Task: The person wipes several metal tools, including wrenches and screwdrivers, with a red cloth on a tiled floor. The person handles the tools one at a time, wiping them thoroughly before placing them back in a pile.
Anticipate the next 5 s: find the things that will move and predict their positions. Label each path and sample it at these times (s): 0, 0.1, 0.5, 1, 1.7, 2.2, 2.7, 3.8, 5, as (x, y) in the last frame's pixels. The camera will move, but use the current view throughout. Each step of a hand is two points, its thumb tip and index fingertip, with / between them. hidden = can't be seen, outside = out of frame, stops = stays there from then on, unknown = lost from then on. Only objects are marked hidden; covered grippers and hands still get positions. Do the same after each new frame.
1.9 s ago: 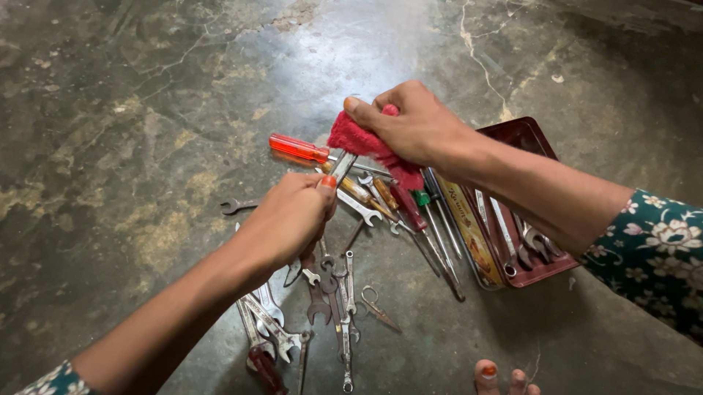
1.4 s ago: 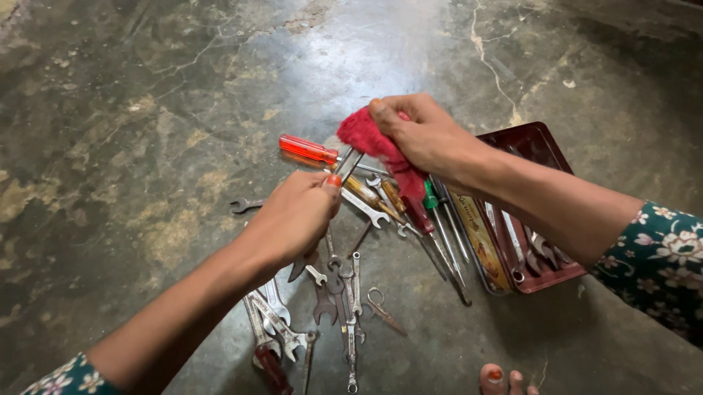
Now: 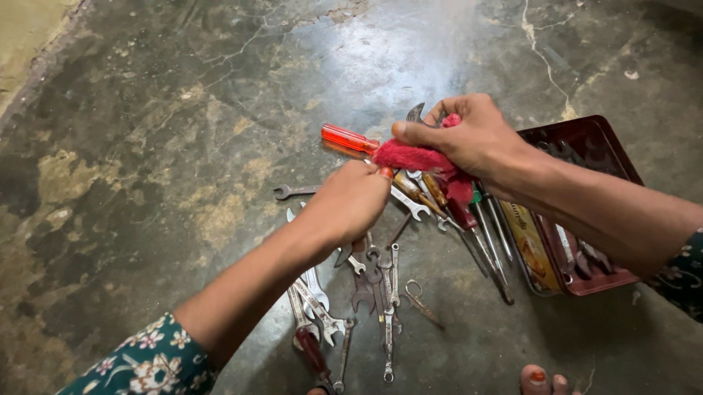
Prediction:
red cloth: (420, 159) (415, 152) (448, 117) (441, 113) (461, 185) (442, 185) (429, 170) (471, 183) (494, 152)
large silver double open-end wrench: (384, 178) (386, 177) (364, 163) (367, 166) (371, 144) (374, 142) (350, 134) (405, 177) (413, 159)
left hand: (386, 170)/(384, 196) (384, 174)/(387, 198) (361, 159)/(363, 182) (362, 168)/(366, 178) (425, 163)/(396, 168) (411, 147)/(407, 163) (398, 168)/(380, 153) (409, 167)/(375, 218) (365, 160)/(371, 180)
right hand: (400, 129)/(424, 144) (412, 121)/(431, 150) (451, 92)/(447, 108) (476, 64)/(480, 81) (446, 142)/(420, 119) (476, 128)/(464, 125) (447, 142)/(455, 138) (427, 124)/(430, 156) (486, 117)/(465, 137)

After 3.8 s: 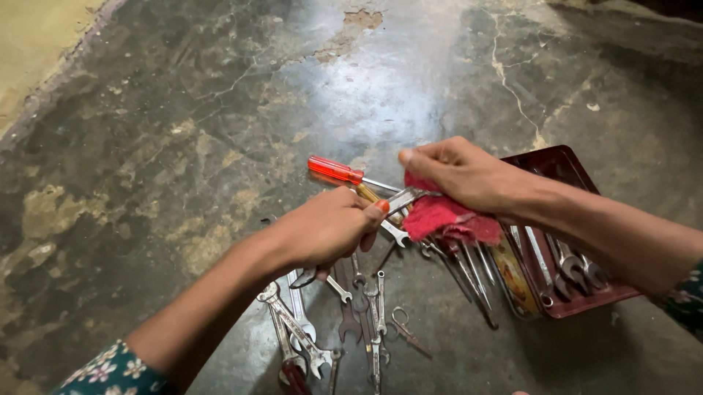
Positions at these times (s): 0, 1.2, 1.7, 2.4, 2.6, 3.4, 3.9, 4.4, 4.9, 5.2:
red cloth: (445, 214) (464, 185) (478, 131) (378, 166) (380, 166) (377, 173) (430, 139) (390, 159) (368, 171) (394, 160)
large silver double open-end wrench: (382, 211) (391, 193) (395, 152) (409, 120) (412, 128) (409, 138) (396, 153) (398, 146) (395, 140) (394, 150)
left hand: (386, 202)/(357, 250) (346, 195)/(352, 214) (327, 149)/(358, 187) (343, 138)/(368, 164) (346, 139)/(367, 174) (337, 146)/(351, 187) (340, 148)/(350, 190) (339, 145)/(349, 194) (327, 136)/(343, 176) (335, 142)/(341, 194)
right hand: (402, 162)/(407, 189) (454, 154)/(438, 172) (516, 105)/(475, 101) (383, 156)/(359, 149) (377, 154)/(357, 148) (369, 162)/(356, 156) (429, 104)/(429, 107) (391, 142)/(386, 139) (369, 165)/(362, 158) (407, 141)/(405, 142)

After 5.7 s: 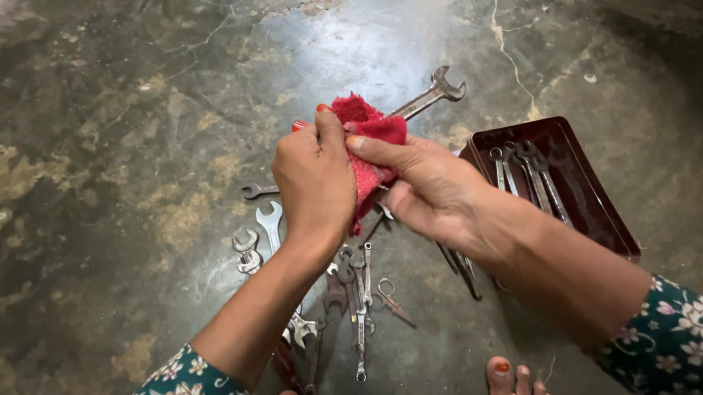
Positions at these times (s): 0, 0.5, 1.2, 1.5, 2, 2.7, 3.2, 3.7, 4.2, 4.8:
red cloth: (368, 145) (420, 114) (427, 110) (375, 160) (421, 105) (421, 106) (384, 139) (371, 164) (421, 108) (392, 147)
large silver double open-end wrench: (398, 116) (389, 124) (393, 114) (397, 114) (390, 110) (391, 109) (389, 110) (391, 113) (388, 106) (396, 105)
left hand: (325, 104)/(339, 156) (319, 102)/(326, 166) (318, 103)/(331, 166) (319, 99)/(337, 151) (317, 98)/(333, 165) (320, 100)/(335, 164) (317, 103)/(338, 164) (313, 105)/(335, 160) (314, 98)/(333, 167) (322, 97)/(339, 162)
right hand: (365, 138)/(356, 129) (423, 81)/(423, 89) (433, 73)/(433, 81) (375, 138)/(363, 141) (428, 58)/(426, 72) (431, 64)/(425, 70) (385, 100)/(379, 104) (363, 147)/(354, 148) (429, 78)/(426, 83) (386, 108)/(380, 112)

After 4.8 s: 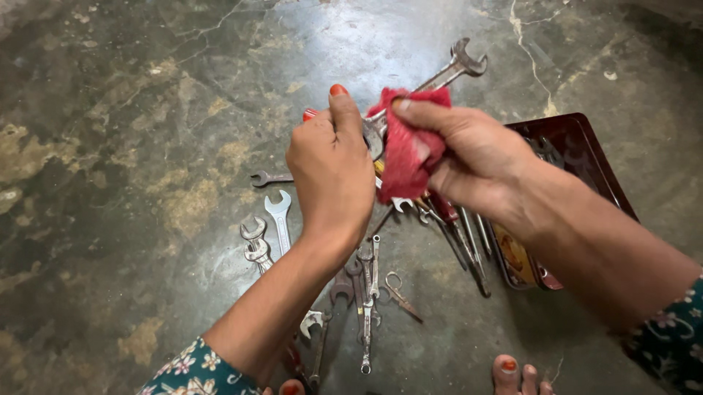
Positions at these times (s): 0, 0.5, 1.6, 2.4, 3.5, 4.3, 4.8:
red cloth: (409, 140) (403, 152) (418, 133) (416, 134) (444, 101) (448, 93) (422, 69)
large silver double open-end wrench: (416, 97) (416, 101) (414, 103) (415, 95) (413, 103) (412, 83) (432, 15)
left hand: (340, 86)/(354, 154) (335, 90)/(352, 156) (342, 95)/(359, 159) (340, 88)/(354, 155) (343, 95)/(360, 159) (332, 77)/(352, 145) (344, 4)/(360, 94)
right hand: (405, 100)/(398, 104) (392, 128)/(384, 137) (415, 91)/(415, 93) (412, 98)/(405, 103) (443, 61)/(446, 69) (442, 45)/(445, 51) (420, 13)/(411, 30)

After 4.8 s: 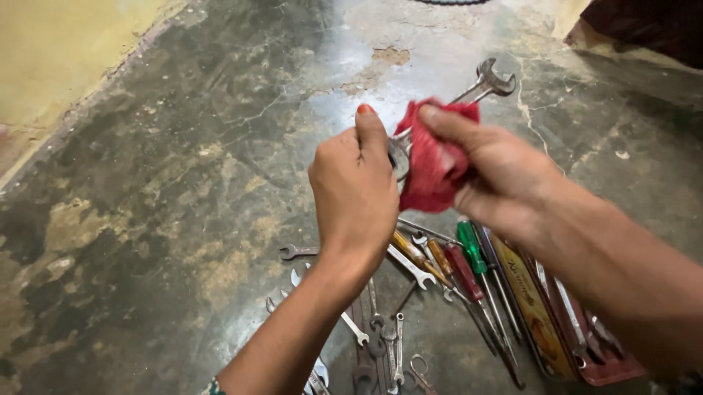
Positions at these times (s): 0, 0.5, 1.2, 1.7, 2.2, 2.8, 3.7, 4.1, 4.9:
red cloth: (434, 154) (436, 162) (464, 155) (463, 166) (500, 175) (438, 233) (429, 152) (458, 173) (456, 201)
large silver double open-end wrench: (442, 116) (462, 119) (444, 146) (436, 162) (419, 186) (391, 178) (412, 209) (426, 224) (406, 222)
left hand: (368, 108)/(379, 175) (382, 107)/(396, 165) (377, 131)/(387, 194) (370, 150)/(382, 206) (350, 145)/(348, 199) (396, 186)/(407, 188) (410, 209)/(401, 233) (425, 227)/(402, 246) (400, 223)/(381, 238)
right hand: (431, 110)/(424, 121) (424, 136)/(422, 139) (460, 119)/(451, 124) (477, 136)/(469, 145) (482, 178)/(474, 177) (424, 216)/(411, 205) (413, 171)/(406, 131) (443, 144)/(437, 165) (442, 174)/(434, 192)

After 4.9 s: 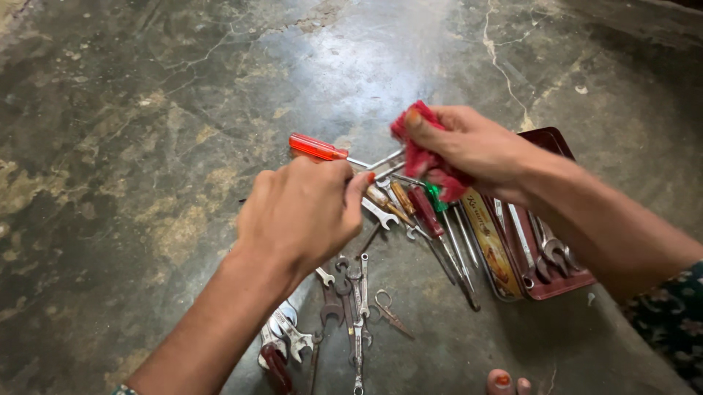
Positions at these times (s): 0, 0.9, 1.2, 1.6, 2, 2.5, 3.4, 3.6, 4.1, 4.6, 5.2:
red cloth: (425, 151) (431, 147) (426, 120) (439, 140) (438, 128) (452, 145) (425, 140) (421, 140) (441, 98) (434, 127) (402, 139)
large silver double open-end wrench: (371, 176) (371, 169) (377, 162) (379, 170) (392, 158) (393, 166) (376, 159) (378, 159) (382, 147) (339, 98) (388, 134)
left hand: (364, 178)/(345, 195) (366, 167)/(349, 185) (372, 165)/(352, 187) (374, 169)/(353, 183) (391, 153)/(366, 174) (390, 164)/(358, 191) (374, 160)/(345, 177) (375, 160)/(342, 181) (327, 145)/(303, 192) (271, 113)/(292, 159) (331, 135)/(333, 186)
right hand: (409, 122)/(403, 144) (420, 176)/(405, 149) (404, 121)/(414, 144) (423, 158)/(404, 137) (413, 110)/(426, 120) (432, 138)/(430, 165) (429, 154)/(422, 139) (420, 141)/(413, 141) (446, 73)/(415, 83) (477, 92)/(406, 116) (413, 96)/(402, 108)

